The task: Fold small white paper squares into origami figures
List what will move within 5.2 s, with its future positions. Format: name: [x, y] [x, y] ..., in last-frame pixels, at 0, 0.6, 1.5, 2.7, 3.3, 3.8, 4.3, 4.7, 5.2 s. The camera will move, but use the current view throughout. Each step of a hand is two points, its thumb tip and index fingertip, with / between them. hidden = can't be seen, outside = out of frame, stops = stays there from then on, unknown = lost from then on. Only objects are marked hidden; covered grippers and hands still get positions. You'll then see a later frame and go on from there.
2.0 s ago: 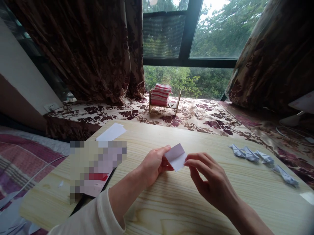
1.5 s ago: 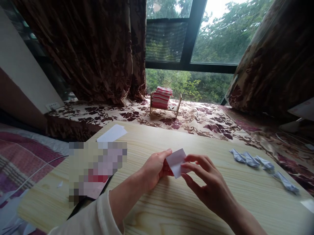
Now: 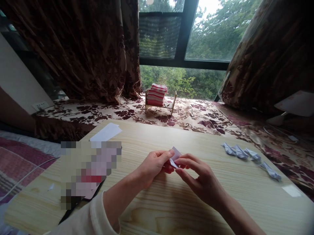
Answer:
left hand: [176, 151]/[175, 164] [183, 167]/[190, 164] [181, 169]/[190, 164] [175, 163]/[175, 163] [175, 163]/[175, 165] [177, 163]/[179, 165] [178, 164]/[179, 166] [178, 164]/[177, 168] [179, 165]/[178, 169]
right hand: [178, 169]/[173, 166] [181, 167]/[178, 162] [183, 165]/[177, 163] [179, 167]/[175, 161] stops

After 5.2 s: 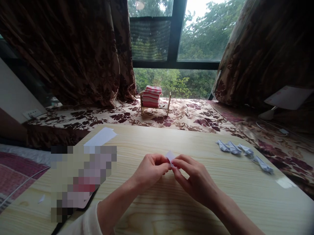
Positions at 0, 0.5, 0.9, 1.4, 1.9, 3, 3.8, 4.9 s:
small white creased paper square: [170, 158] [171, 159] [171, 160] [170, 158] [171, 158] [172, 158] [177, 161] [175, 174]
left hand: [173, 166]/[172, 170] [173, 168]/[174, 172] [173, 167]/[174, 170] [173, 166]/[171, 168] [172, 166]/[171, 168] [172, 168]/[174, 170] [174, 167]/[174, 168] [174, 174]/[178, 171]
right hand: [175, 168]/[169, 167] [175, 168]/[170, 170] [175, 167]/[171, 171] [176, 169]/[170, 172] [176, 168]/[170, 170] [175, 169]/[170, 168] [181, 159]/[179, 164] [180, 159]/[178, 160]

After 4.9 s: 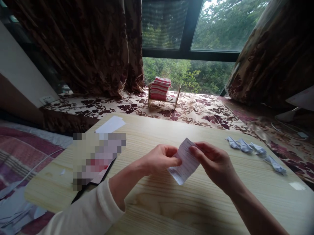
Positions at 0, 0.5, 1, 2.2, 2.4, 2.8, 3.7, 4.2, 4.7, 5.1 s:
small white creased paper square: [184, 162] [184, 162] [186, 160] [186, 155] [185, 158] [181, 165] [181, 179] [180, 181] stops
left hand: [184, 162]/[188, 159] [182, 166]/[188, 165] [180, 166]/[188, 165] [183, 146]/[185, 158] [185, 151]/[185, 161] [184, 154]/[183, 164] [178, 177]/[179, 176] [178, 178]/[181, 173] [179, 177]/[182, 172] [177, 177]/[177, 175]
right hand: [191, 148]/[187, 150] [189, 149]/[188, 151] [189, 151]/[189, 149] [193, 147]/[189, 147] [190, 149]/[187, 148] [186, 155]/[185, 154] [184, 160]/[183, 163] [187, 167]/[182, 169] [189, 173]/[183, 176] [191, 176]/[184, 177]

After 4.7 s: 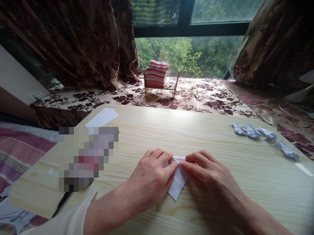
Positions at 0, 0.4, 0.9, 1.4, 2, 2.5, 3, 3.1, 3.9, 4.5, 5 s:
small white creased paper square: [178, 177] [178, 177] [177, 177] [178, 177] [178, 179] [180, 177] [182, 176] [180, 174] [180, 175] [182, 174] [176, 162]
left hand: [176, 172]/[179, 166] [174, 172]/[175, 169] [174, 172]/[175, 169] [174, 172]/[175, 169] [175, 170]/[185, 160] [175, 174]/[179, 162] [177, 175]/[181, 164] [176, 175]/[181, 164] [177, 173]/[182, 162] [177, 176]/[182, 167] [182, 145]/[179, 157]
right hand: [188, 167]/[181, 169] [189, 170]/[182, 171] [190, 171]/[183, 172] [190, 172]/[183, 175] [198, 180]/[181, 174] [199, 180]/[182, 175] [212, 179]/[187, 168] [207, 173]/[184, 161] [190, 168]/[182, 159] [197, 157]/[195, 153] [186, 140]/[186, 144]

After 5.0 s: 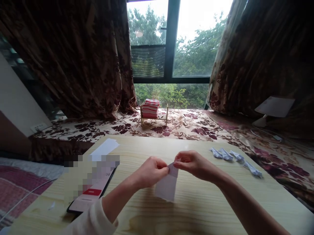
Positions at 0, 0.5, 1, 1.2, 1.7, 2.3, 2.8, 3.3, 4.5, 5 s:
small white creased paper square: [168, 183] [170, 176] [168, 178] [168, 176] [165, 173] [172, 173] [171, 176] [170, 179] stops
left hand: [171, 168]/[170, 178] [165, 165]/[165, 175] [164, 167]/[163, 175] [164, 167]/[164, 175] [164, 166]/[164, 172] [165, 160]/[162, 171] [164, 164]/[165, 169] [162, 165]/[161, 170] [165, 168]/[169, 169] [165, 168]/[167, 170]
right hand: [174, 164]/[175, 168] [168, 164]/[167, 166] [167, 166]/[166, 168] [169, 166]/[166, 167] [169, 167]/[164, 167] [172, 158]/[172, 165] [167, 164]/[167, 164] [169, 167]/[163, 166] [172, 168]/[159, 166] [172, 168]/[160, 165]

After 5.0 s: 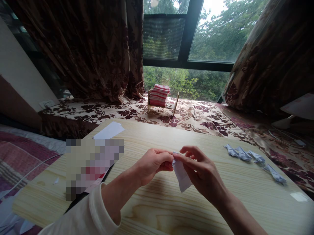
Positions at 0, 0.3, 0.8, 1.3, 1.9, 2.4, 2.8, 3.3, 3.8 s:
left hand: [177, 161]/[179, 163] [179, 161]/[180, 162] [176, 162]/[178, 161] [178, 165]/[183, 165] [177, 165]/[182, 166] [178, 158]/[179, 164] [177, 159]/[176, 164] [180, 160]/[182, 168] [181, 162]/[179, 172]
right hand: [185, 161]/[171, 157] [184, 160]/[173, 154] [186, 151]/[179, 157] [181, 155]/[178, 163] [181, 156]/[182, 164] [180, 158]/[180, 167] [179, 159]/[178, 165] [183, 155]/[182, 162] [180, 156]/[181, 165]

